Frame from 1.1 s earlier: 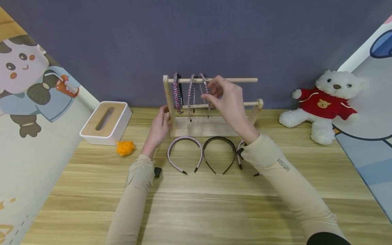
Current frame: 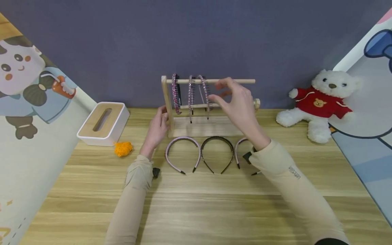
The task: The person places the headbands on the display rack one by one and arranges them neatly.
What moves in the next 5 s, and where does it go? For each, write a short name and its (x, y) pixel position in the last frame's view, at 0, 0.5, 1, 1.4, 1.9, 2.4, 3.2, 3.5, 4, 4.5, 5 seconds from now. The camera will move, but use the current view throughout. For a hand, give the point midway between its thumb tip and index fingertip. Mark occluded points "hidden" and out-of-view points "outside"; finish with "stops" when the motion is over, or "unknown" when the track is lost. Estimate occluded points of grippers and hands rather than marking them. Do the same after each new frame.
pink toothed headband: (250, 157) (250, 157) (250, 157) (250, 157) (250, 157) (257, 156) (258, 157) (259, 157) (261, 155) (263, 148) (273, 142)
right hand: (214, 91) (234, 100) (253, 115) (263, 128) (269, 141) (269, 147) (271, 149) (272, 148) (274, 144) (278, 139) (283, 133)

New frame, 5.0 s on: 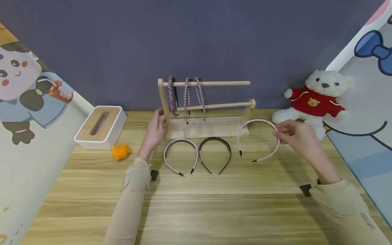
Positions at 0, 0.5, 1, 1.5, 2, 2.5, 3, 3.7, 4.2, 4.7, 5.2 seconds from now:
pink toothed headband: (258, 140) (262, 132) (263, 125) (263, 114) (264, 107) (261, 100) (256, 93) (240, 86) (228, 83) (219, 91) (215, 97)
right hand: (278, 132) (282, 127) (283, 119) (282, 109) (283, 101) (280, 94) (274, 86) (255, 77) (239, 75) (227, 84) (222, 90)

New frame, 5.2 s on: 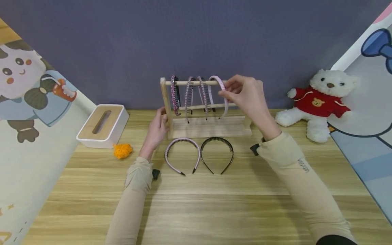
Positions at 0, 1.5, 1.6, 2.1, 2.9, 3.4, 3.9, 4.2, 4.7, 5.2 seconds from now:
black rhinestone headband: (217, 155) (217, 155) (217, 155) (217, 155) (217, 155) (217, 155) (217, 154) (218, 153) (220, 152) (226, 149)
right hand: (224, 90) (233, 101) (234, 105) (232, 126) (229, 144) (229, 143) (230, 142) (231, 140) (233, 139) (241, 136)

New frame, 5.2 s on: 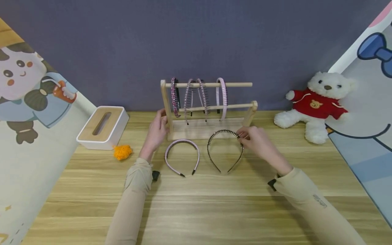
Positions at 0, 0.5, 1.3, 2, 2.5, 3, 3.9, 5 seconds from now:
black rhinestone headband: (225, 150) (232, 146) (243, 137) (251, 127) (259, 116) (259, 104) (249, 87) (231, 98)
right hand: (240, 137) (248, 133) (261, 125) (270, 117) (275, 109) (277, 97) (262, 80) (238, 97)

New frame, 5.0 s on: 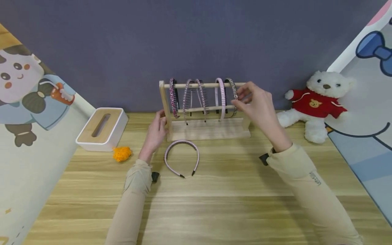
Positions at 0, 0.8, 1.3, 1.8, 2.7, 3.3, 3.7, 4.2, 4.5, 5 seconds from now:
pink toothed headband: (182, 159) (182, 159) (182, 159) (182, 159) (187, 156) (198, 151) (210, 147) (223, 145) (233, 144) (251, 136)
right hand: (237, 97) (233, 110) (198, 144) (194, 147) (199, 142) (211, 138) (224, 134) (238, 132) (247, 132) (268, 126)

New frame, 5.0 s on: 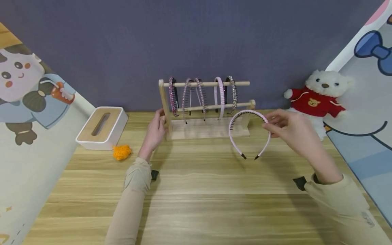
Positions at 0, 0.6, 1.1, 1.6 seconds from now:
pink toothed headband: (250, 134) (264, 113) (266, 97) (260, 87)
right hand: (266, 124) (283, 108) (283, 93) (276, 85)

